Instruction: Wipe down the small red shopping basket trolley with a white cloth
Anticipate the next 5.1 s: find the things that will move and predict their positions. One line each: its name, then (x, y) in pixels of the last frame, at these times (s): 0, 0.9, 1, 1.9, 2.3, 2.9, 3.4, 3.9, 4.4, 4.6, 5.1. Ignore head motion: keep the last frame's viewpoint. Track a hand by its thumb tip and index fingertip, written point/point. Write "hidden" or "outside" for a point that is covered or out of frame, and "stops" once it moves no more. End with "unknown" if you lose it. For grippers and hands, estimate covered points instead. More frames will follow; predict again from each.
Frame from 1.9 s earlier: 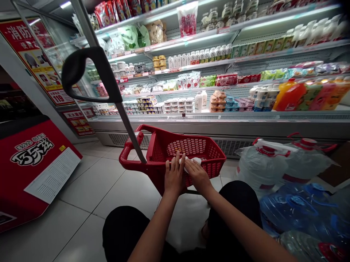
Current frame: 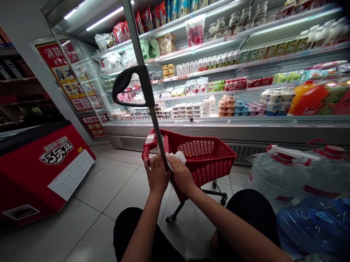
white cloth: (177, 159) (201, 161) (186, 161) (201, 162) (188, 162) (185, 160) (210, 162) (182, 161) (196, 163) (188, 162) (203, 163)
left hand: (169, 165)/(161, 151) (175, 164)/(163, 150) (173, 163)/(163, 150) (173, 169)/(172, 153) (171, 168)/(173, 153) (172, 170)/(173, 155) (171, 170)/(171, 156) (168, 170)/(170, 156) (173, 172)/(177, 157) stops
right hand: (176, 169)/(167, 156) (200, 169)/(191, 155) (189, 171)/(179, 156) (199, 169)/(190, 157) (193, 170)/(183, 158) (190, 172)/(180, 160) (211, 168)/(203, 157) (187, 170)/(177, 160) (199, 171)/(189, 159) (193, 173)/(182, 161) (195, 171)/(198, 162)

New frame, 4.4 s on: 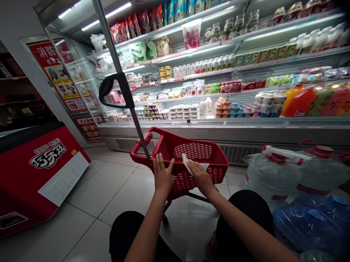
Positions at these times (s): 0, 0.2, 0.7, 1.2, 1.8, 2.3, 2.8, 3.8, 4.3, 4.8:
white cloth: (194, 164) (186, 164) (201, 165) (182, 161) (197, 163) (202, 169) (196, 166) (198, 163) (213, 153) (210, 155)
right hand: (197, 173)/(187, 161) (191, 175)/(180, 163) (193, 172)/(195, 164) (191, 164)/(187, 164) (204, 165)/(198, 164) (206, 175)/(196, 167) (203, 168)/(197, 166) (201, 168)/(198, 166) (217, 152)/(214, 154) (213, 154)/(215, 145)

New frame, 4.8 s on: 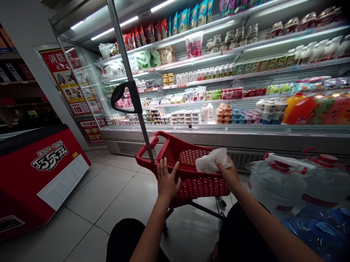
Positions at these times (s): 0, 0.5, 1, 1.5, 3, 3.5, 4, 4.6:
white cloth: (213, 161) (204, 165) (205, 173) (205, 174) (195, 172) (214, 170) (199, 168) (214, 167)
left hand: (178, 176)/(179, 161) (196, 168)/(198, 169) (198, 170)/(199, 168) (202, 169)/(202, 166) (182, 168)/(183, 169) (180, 168)/(182, 169) (179, 170)/(183, 168) (180, 171)/(183, 170)
right hand: (216, 160)/(218, 151) (216, 163)/(223, 145) (212, 174)/(209, 164) (212, 180)/(202, 168) (196, 179)/(191, 166) (213, 176)/(209, 165) (209, 183)/(194, 170) (215, 178)/(209, 166)

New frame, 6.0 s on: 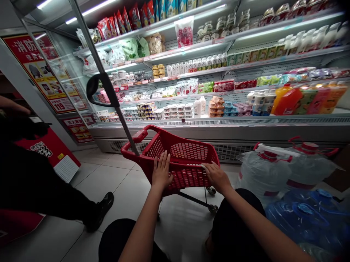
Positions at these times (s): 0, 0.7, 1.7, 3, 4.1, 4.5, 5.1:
white cloth: (206, 167) (196, 174) (188, 178) (189, 170) (179, 176) (189, 171) (173, 177)
left hand: (172, 173)/(170, 155) (174, 172)/(171, 158) (173, 178)/(168, 165) (173, 176)/(168, 163) (179, 184)/(174, 169) (185, 184)/(181, 169) (163, 179)/(158, 168)
right hand: (206, 170)/(200, 165) (205, 181)/(193, 171) (191, 185)/(183, 180) (197, 177)/(187, 172) (189, 184)/(178, 178) (197, 179)/(188, 173) (184, 180)/(173, 177)

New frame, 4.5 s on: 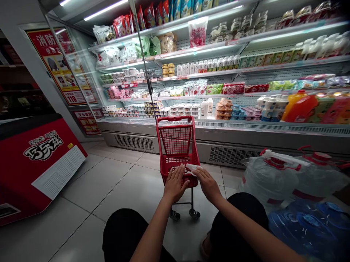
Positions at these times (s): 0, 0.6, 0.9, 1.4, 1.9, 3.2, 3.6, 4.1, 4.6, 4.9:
small red shopping trolley: (178, 151) (178, 154) (181, 154) (184, 156) (184, 155) (187, 158) stops
white cloth: (193, 169) (177, 173) (182, 167) (191, 159) (184, 165) (173, 170) (197, 155) (202, 153) (206, 150) (204, 149)
left hand: (188, 181)/(185, 166) (167, 174)/(163, 164) (181, 180)/(171, 164) (183, 185)/(172, 164) (178, 184)/(169, 164) (166, 172)/(163, 163) (167, 172)/(168, 161) (171, 174)/(173, 164) (172, 174)/(169, 162) (175, 173)/(170, 161)
right hand: (201, 178)/(192, 171) (188, 177)/(177, 173) (189, 177)/(179, 169) (197, 170)/(187, 163) (192, 171)/(181, 166) (184, 177)/(172, 169) (200, 165)/(191, 157) (209, 160)/(199, 153) (215, 160)/(203, 151) (212, 161)/(202, 151)

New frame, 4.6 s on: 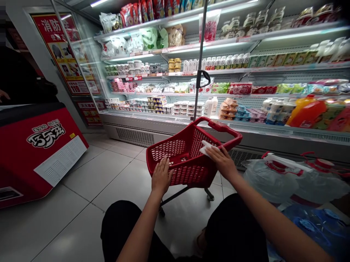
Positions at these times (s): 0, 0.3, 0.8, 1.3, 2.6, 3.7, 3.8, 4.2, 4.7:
white cloth: (207, 148) (206, 147) (208, 147) (214, 145) (197, 153) (214, 141) (212, 142) (196, 150) (187, 157)
left hand: (172, 170)/(170, 158) (175, 169)/(171, 157) (180, 169)/(175, 156) (191, 171)/(195, 157) (189, 171)/(193, 158) (191, 173)/(193, 157) (190, 173)/(192, 157) (179, 173)/(181, 159) (176, 175)/(179, 159)
right hand: (216, 159)/(205, 150) (213, 160)/(203, 149) (213, 159)/(204, 149) (222, 157)/(211, 148) (207, 163)/(197, 155) (222, 154)/(213, 143) (216, 156)/(207, 146) (206, 162)/(195, 154) (198, 168)/(186, 159)

